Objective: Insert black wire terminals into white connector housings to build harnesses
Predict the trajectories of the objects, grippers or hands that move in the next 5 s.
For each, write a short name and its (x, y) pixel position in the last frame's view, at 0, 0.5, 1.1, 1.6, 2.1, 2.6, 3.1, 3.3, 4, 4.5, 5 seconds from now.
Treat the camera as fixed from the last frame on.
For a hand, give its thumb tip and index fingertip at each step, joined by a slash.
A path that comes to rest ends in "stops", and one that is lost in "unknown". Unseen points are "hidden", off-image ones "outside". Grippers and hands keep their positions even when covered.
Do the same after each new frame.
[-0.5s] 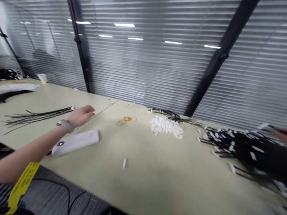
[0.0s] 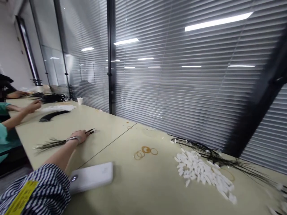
black wire bundle with white connector: (65, 142) (101, 167) outside hidden (186, 169) (163, 188) (164, 190) stops
black wire bundle with white connector: (66, 143) (104, 172) outside hidden hidden outside outside hidden hidden outside outside
white connector housing: hidden hidden hidden hidden hidden hidden hidden hidden hidden (190, 185) outside
left hand: (92, 131)/(90, 130) (136, 130)/(132, 128) (234, 173)/(231, 179) (262, 170)/(255, 179) (174, 126)/(186, 128) (171, 150)/(160, 158) (190, 160)/(186, 163) (217, 176)/(208, 173) outside outside outside

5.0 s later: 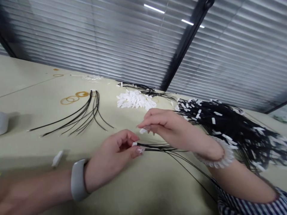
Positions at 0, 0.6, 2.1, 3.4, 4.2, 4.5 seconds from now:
black wire bundle with white connector: (168, 150) (166, 153) (148, 151) (163, 159) (166, 161) (157, 156)
white connector housing: (143, 131) (138, 144) (129, 141) (135, 141) (136, 139) (134, 137)
left hand: (143, 147)/(138, 145) (143, 149)/(140, 150) (136, 148)/(132, 155) (141, 148)/(140, 154) (142, 146)/(140, 152) (140, 144)/(139, 151)
right hand: (146, 128)/(136, 129) (137, 140)/(134, 144) (157, 136)/(158, 144) (151, 133)/(151, 139) (152, 132)/(153, 136) (151, 150)/(162, 158)

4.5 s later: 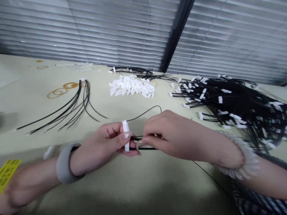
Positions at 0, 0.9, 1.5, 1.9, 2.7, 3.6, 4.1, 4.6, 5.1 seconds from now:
black wire bundle with white connector: (152, 145) (146, 139) (166, 139) (159, 143) (163, 138) (152, 144) (153, 149) (162, 136) (157, 136)
white connector housing: (126, 127) (124, 123) (126, 126) (126, 127) (125, 126) (129, 132) (128, 133) (122, 123) (122, 123)
left hand: (133, 134)/(133, 141) (131, 129)/(131, 134) (133, 134)/(132, 138) (134, 134)/(135, 139) (132, 135)/(133, 137) (138, 139)/(135, 149) (138, 139)/(135, 148) (130, 128)/(132, 133) (131, 127)/(131, 132)
right hand: (145, 139)/(159, 147) (151, 126)/(155, 134) (179, 86)/(171, 77) (148, 116)/(155, 126) unknown

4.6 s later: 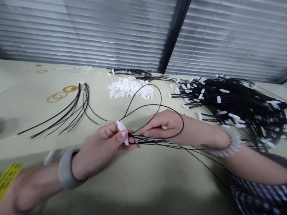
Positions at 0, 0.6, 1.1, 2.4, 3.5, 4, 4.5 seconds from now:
black wire bundle with white connector: (161, 137) (157, 137) (159, 140) (161, 138) (158, 139) (158, 155) (154, 160)
white connector housing: (121, 126) (122, 126) (123, 125) (122, 124) (124, 127) (129, 136) (130, 139)
left hand: (129, 131)/(132, 135) (130, 130)/(131, 135) (133, 133)/(131, 137) (130, 129)/(130, 133) (133, 133)/(132, 136) (136, 144)/(135, 150) (139, 146)/(137, 156)

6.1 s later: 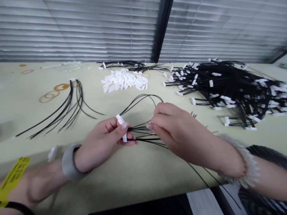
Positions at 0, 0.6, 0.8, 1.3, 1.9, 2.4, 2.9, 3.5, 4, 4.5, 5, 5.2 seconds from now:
black wire bundle with white connector: (148, 128) (157, 126) (151, 130) (151, 130) (151, 138) (154, 123) (154, 119) (149, 126) (148, 128) (148, 134) (146, 125) (148, 124)
white connector housing: (120, 120) (122, 120) (122, 121) (123, 121) (125, 126) (120, 119) (117, 116) (123, 120) (123, 121) (125, 123) (122, 119) (121, 119)
left hand: (131, 124)/(131, 129) (132, 125)/(131, 132) (132, 126)/(132, 132) (133, 127)/(132, 132) (136, 131)/(134, 140) (129, 122)/(131, 128) (128, 119)/(128, 125) (132, 125)/(133, 131) (132, 126)/(134, 131) (137, 128)/(134, 135) (132, 124)/(132, 130) (132, 124)/(131, 131)

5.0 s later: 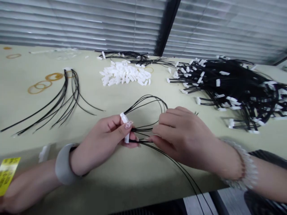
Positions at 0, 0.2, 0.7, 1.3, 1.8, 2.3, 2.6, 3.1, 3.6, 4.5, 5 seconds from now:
black wire bundle with white connector: (150, 125) (152, 124) (160, 122) (152, 123) (151, 134) (152, 134) (153, 134) (153, 137) (158, 115) (167, 122) (168, 126)
white connector housing: (124, 118) (123, 118) (122, 118) (122, 118) (126, 123) (126, 124) (126, 124) (126, 122) (116, 118) (115, 128) (116, 128)
left hand: (135, 124)/(134, 131) (135, 124)/(133, 131) (133, 122)/(132, 130) (134, 121)/(133, 128) (138, 130)/(134, 138) (138, 130)/(135, 138) (138, 132)/(135, 141) (138, 128)/(137, 136) (127, 123)/(129, 127) (127, 130)/(131, 135) (128, 130)/(132, 133)
right hand: (155, 135)/(162, 139) (167, 131)/(169, 139) unknown

